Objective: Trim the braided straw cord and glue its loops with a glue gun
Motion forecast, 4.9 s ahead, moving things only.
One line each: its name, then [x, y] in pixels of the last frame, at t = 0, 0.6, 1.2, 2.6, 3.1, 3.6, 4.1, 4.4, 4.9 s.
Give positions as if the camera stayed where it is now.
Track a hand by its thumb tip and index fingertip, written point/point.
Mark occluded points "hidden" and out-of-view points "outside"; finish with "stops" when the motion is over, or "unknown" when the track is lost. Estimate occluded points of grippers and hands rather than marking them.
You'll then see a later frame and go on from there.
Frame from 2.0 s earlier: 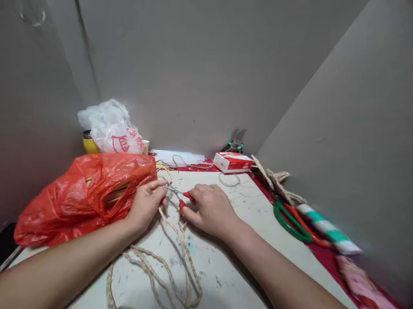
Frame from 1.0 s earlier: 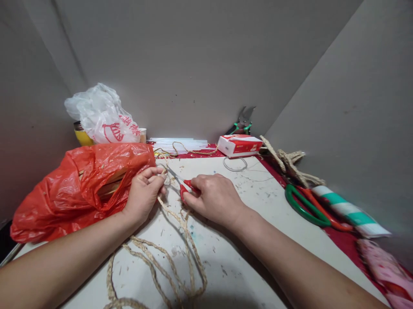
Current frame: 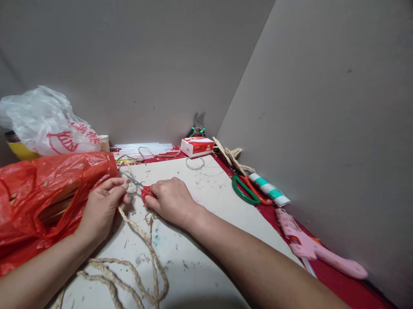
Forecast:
small red-handled scissors: [143, 188] [142, 186] [155, 177] [161, 165] [159, 168] [165, 163] [162, 165] [161, 165] [147, 187]
braided straw cord: [137, 228] [136, 229] [138, 233] [132, 233] [132, 232] [131, 228] [122, 231] [132, 229] [128, 236]
left hand: [130, 184]/[127, 184] [130, 185]/[126, 182] [137, 189]/[136, 188] [150, 202]/[152, 201] [148, 200]/[148, 202] [146, 202]/[154, 200] [148, 202]/[154, 202] [150, 202]/[154, 201] [132, 184]/[131, 181]
right hand: [148, 195]/[155, 201] [144, 195]/[153, 196] [145, 181]/[153, 195] [154, 174]/[156, 184] [154, 178]/[156, 188] [156, 170]/[158, 178] [153, 174]/[155, 183] [152, 174]/[156, 184] [152, 196]/[160, 195]

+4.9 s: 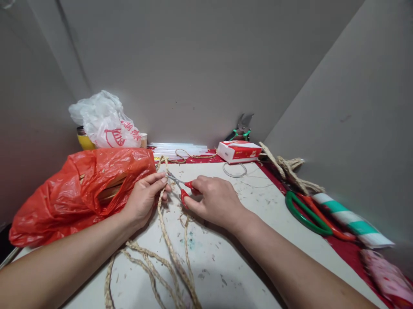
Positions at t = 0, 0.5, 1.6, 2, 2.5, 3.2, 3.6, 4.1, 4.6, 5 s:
small red-handled scissors: [182, 185] [185, 183] [182, 187] [183, 184] [191, 173] [201, 169] [205, 166] [201, 167] [182, 186] [183, 184]
braided straw cord: [164, 230] [164, 230] [168, 227] [167, 227] [172, 241] [193, 229] [183, 230] [180, 224] stops
left hand: [170, 180]/[168, 178] [169, 180]/[168, 175] [169, 182]/[167, 173] [171, 182]/[167, 176] [181, 208]/[189, 201] [190, 199]/[190, 204] [191, 205]/[190, 202] [177, 187]/[176, 183] [175, 185]/[172, 181] [173, 183]/[170, 175]
right hand: [187, 196]/[194, 196] [189, 189]/[195, 198] [186, 196]/[194, 198] [188, 192]/[195, 200] [186, 182]/[198, 192] [189, 175]/[189, 182] [195, 169]/[194, 175] [196, 176]/[203, 185] [188, 196]/[193, 191] [187, 193]/[197, 199]

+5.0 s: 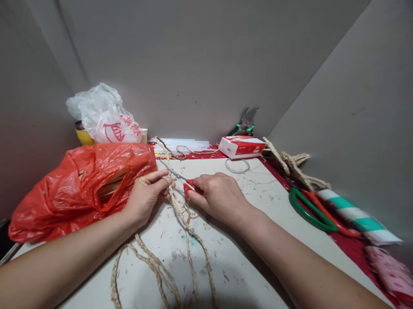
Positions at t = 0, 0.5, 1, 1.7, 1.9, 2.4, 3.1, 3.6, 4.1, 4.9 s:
small red-handled scissors: [184, 180] [182, 181] [183, 182] [184, 179] [184, 179] [183, 180] [184, 181] [205, 164] [199, 169] [203, 161]
braided straw cord: [181, 221] [182, 220] [182, 220] [180, 221] [180, 221] [182, 221] [181, 222] [179, 226] [181, 230] [180, 224]
left hand: [174, 179]/[171, 171] [174, 179]/[171, 172] [171, 176]/[169, 169] [171, 177]/[170, 170] [172, 177]/[170, 173] [175, 180]/[176, 176] [175, 181]/[174, 177] [183, 192]/[187, 180] [195, 215]/[203, 207] [182, 185]/[181, 182]
right hand: [189, 189]/[198, 195] [189, 192]/[201, 200] [189, 193]/[197, 193] [190, 189]/[196, 184] [190, 189]/[197, 185] [190, 190]/[196, 186] [190, 191]/[200, 196] [195, 169]/[203, 184] [192, 177]/[196, 184] [197, 170]/[205, 183]

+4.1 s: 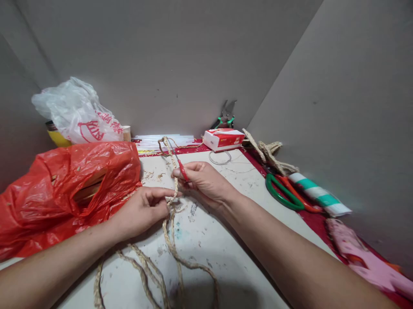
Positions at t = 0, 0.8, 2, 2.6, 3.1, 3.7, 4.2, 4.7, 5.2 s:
small red-handled scissors: [180, 165] [184, 157] [169, 175] [169, 175] [168, 178] [170, 173] [170, 172] [171, 171] [168, 176]
braided straw cord: [165, 227] [164, 221] [162, 215] stops
left hand: [178, 210]/[186, 202] [164, 182]/[165, 179] [155, 174]/[153, 166] [155, 176]/[152, 165] [154, 174]/[152, 163] [155, 176]/[154, 164] [155, 176]/[152, 165] stops
right hand: [172, 173]/[178, 179] [179, 166]/[188, 178] [174, 186]/[183, 186] [174, 184]/[183, 187] [174, 190]/[180, 188] [176, 184]/[184, 187] [176, 184]/[185, 188] [176, 182]/[185, 186] [173, 185]/[181, 185]

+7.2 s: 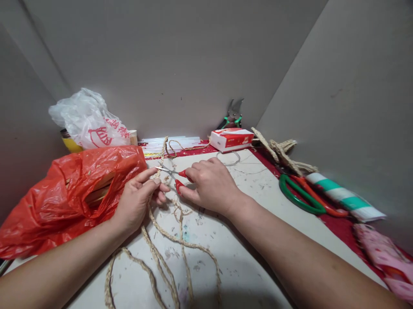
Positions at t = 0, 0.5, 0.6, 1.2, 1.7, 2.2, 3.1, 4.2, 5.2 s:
small red-handled scissors: [176, 175] [176, 174] [176, 175] [177, 175] [177, 175] [176, 174] [177, 175] [178, 173] [194, 156]
braided straw cord: [156, 224] [154, 222] [154, 222] [157, 222] [158, 222] [157, 222] [159, 223] [159, 221] [161, 231]
left hand: [162, 181]/[159, 169] [159, 182]/[158, 170] [159, 181]/[159, 169] [160, 180]/[161, 168] [161, 179]/[161, 168] [160, 179]/[160, 168] [160, 179]/[160, 166] [161, 178]/[160, 166] [177, 193]/[178, 186]
right hand: [180, 186]/[185, 179] [181, 185]/[188, 182] [181, 185]/[191, 186] [182, 184]/[192, 187] [182, 184]/[192, 186] [180, 183]/[186, 176] [182, 185]/[192, 186] [182, 181]/[189, 186] [184, 166]/[191, 173]

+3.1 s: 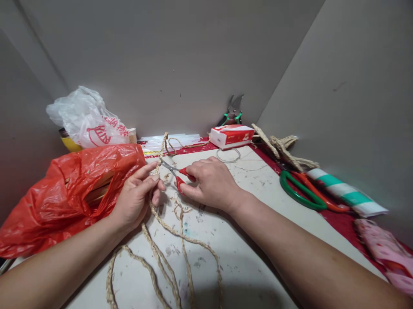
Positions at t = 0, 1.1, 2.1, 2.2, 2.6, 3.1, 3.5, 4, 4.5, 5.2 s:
small red-handled scissors: [176, 173] [178, 171] [193, 154] [193, 153] [194, 152] [179, 160] [181, 168] [174, 175] stops
braided straw cord: [159, 221] [159, 219] [161, 229] [160, 230] [171, 220] [171, 221] [165, 217] stops
left hand: [159, 177]/[159, 164] [160, 176]/[159, 164] [177, 191]/[178, 184] [177, 190]/[175, 187] [178, 192]/[185, 204] [180, 194]/[185, 194] [168, 181]/[170, 173] [162, 176]/[161, 167] [162, 177]/[163, 165] [161, 177]/[163, 164]
right hand: [181, 183]/[192, 184] [182, 179]/[189, 183] [183, 164]/[191, 171] [183, 163]/[190, 169] [183, 162]/[189, 168] [176, 174]/[181, 176] [183, 181]/[189, 183] [182, 185]/[187, 176] [181, 185]/[190, 184] [181, 184]/[190, 185]

